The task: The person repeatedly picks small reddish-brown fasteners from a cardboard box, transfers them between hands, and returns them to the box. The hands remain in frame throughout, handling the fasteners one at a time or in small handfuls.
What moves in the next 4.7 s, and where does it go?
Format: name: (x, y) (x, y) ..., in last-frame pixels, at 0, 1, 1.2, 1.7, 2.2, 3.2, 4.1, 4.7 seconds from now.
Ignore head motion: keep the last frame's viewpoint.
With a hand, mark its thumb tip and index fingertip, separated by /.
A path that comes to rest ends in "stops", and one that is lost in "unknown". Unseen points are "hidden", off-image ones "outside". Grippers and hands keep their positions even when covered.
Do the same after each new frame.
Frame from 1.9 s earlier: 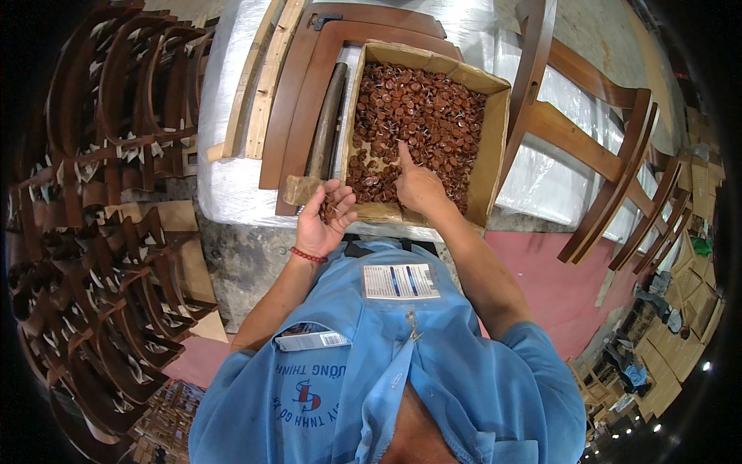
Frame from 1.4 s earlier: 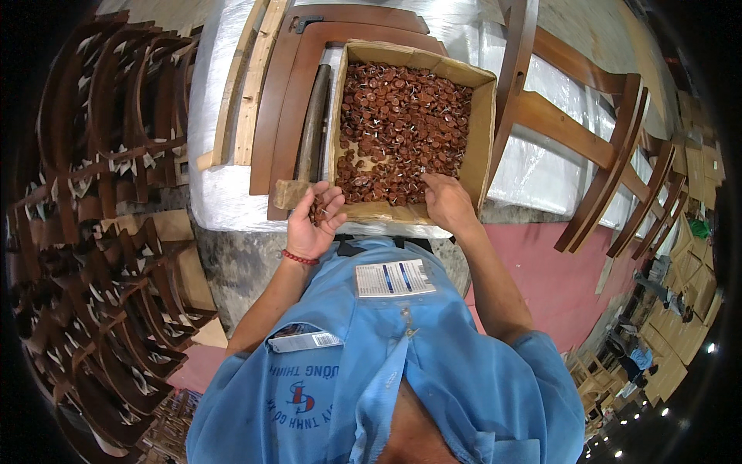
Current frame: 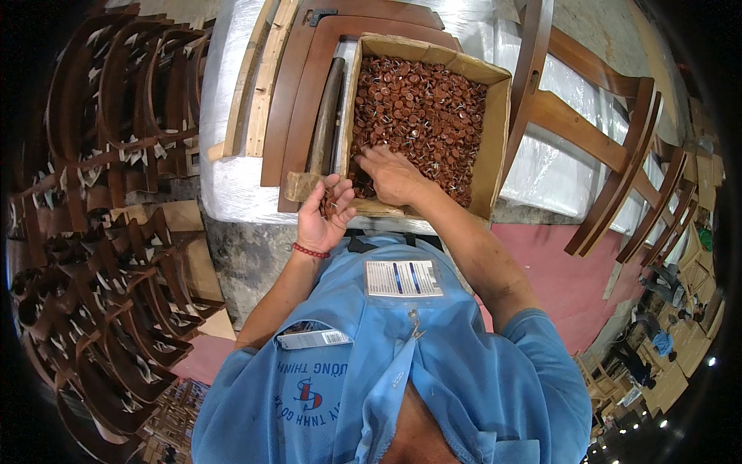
round reddish-brown fastener: hidden hidden hidden hidden hidden hidden (373, 142) (427, 156)
right hand: (382, 179)/(365, 156) (416, 186)/(409, 171) (412, 186)/(401, 172) (401, 181)/(385, 151) (419, 192)/(400, 164) (407, 175)/(396, 141) (375, 151)/(380, 151) (432, 157)/(426, 160)

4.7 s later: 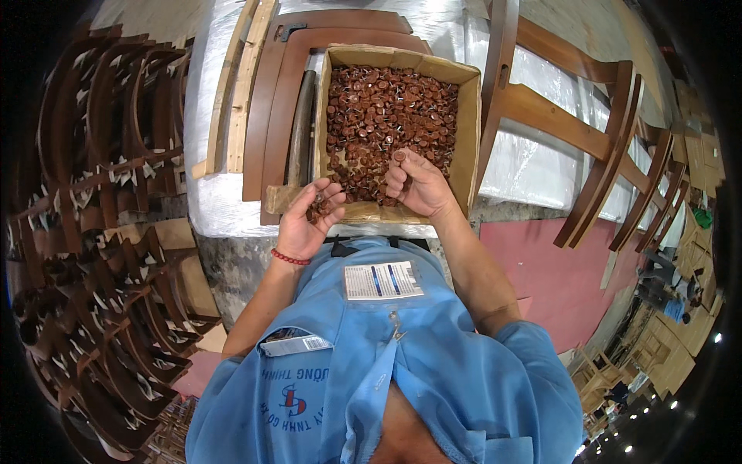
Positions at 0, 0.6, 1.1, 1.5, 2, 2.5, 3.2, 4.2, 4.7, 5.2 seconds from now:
handful of reddish-brown fasteners: (317, 209) (343, 191) (347, 195) (345, 190) (342, 187) (344, 192) (327, 196) (360, 179) (355, 180) hidden
round reddish-brown fastener: (399, 157) (359, 184) hidden hidden hidden hidden hidden hidden hidden hidden
round reddish-brown fastener: hidden hidden hidden hidden hidden (363, 182) (421, 145) (403, 139) hidden hidden
round reddish-brown fastener: hidden hidden hidden hidden hidden hidden hidden hidden (406, 114) (385, 159)
left hand: (309, 189)/(326, 182) (309, 160)/(354, 161) (315, 166)/(358, 168) (310, 164)/(354, 165) (309, 164)/(349, 162) (313, 167)/(353, 167) (306, 171)/(336, 172) (377, 159)/(381, 164) (364, 156)/(368, 162) (371, 162)/(376, 162)
right hand: (404, 157)/(399, 160) (370, 188)/(370, 181) (375, 182)/(369, 176) (398, 177)/(393, 174) (392, 181)/(387, 179) (370, 182)/(367, 174) (426, 145)/(420, 145) (406, 146)/(406, 139) (406, 120)/(406, 110) (395, 162)/(388, 158)

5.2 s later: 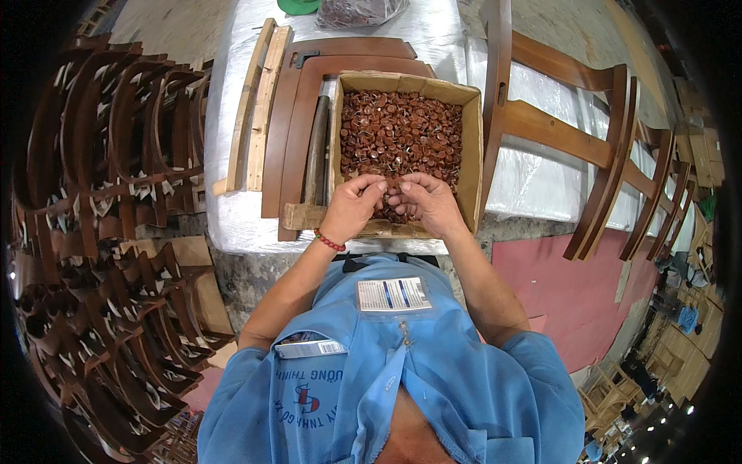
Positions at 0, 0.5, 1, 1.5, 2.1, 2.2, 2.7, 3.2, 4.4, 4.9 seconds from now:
handful of reddish-brown fasteners: hidden hidden hidden hidden (363, 213) (366, 216) (363, 218) (347, 206) (366, 207) (332, 215)
round reddish-brown fastener: (395, 182) (397, 186) (394, 188) (395, 190) (378, 192) (380, 198) (421, 179) (430, 180) hidden hidden
left hand: (382, 185)/(387, 185) (384, 186)/(386, 189) (381, 188)/(385, 193) (376, 192)/(379, 189) (371, 192)/(376, 199) (374, 196)/(378, 203) (371, 194)/(377, 206) (323, 179)/(363, 181) (337, 181)/(373, 182) (321, 194)/(335, 193)
right hand: (404, 184)/(397, 181) (405, 188)/(400, 186) (402, 189)/(397, 189) (411, 191)/(411, 195) (391, 200)/(387, 184) (389, 206)/(386, 193) (426, 177)/(422, 182) (433, 179)/(430, 184) (391, 199)/(387, 205) (388, 207)/(384, 200)

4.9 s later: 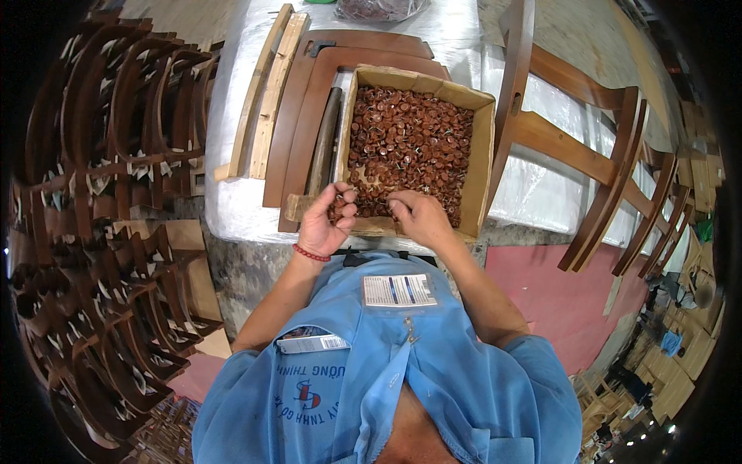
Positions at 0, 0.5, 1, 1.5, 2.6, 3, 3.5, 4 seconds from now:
handful of reddish-brown fasteners: (337, 209) (321, 215) stops
left hand: (328, 187)/(341, 187) (311, 195)/(323, 194) stops
right hand: (394, 205)/(390, 198) (389, 212)/(371, 197) (407, 209)/(394, 178) (457, 424)/(410, 396) (358, 214)/(358, 197) (418, 196)/(417, 190) (371, 206)/(364, 195) (415, 180)/(421, 154)

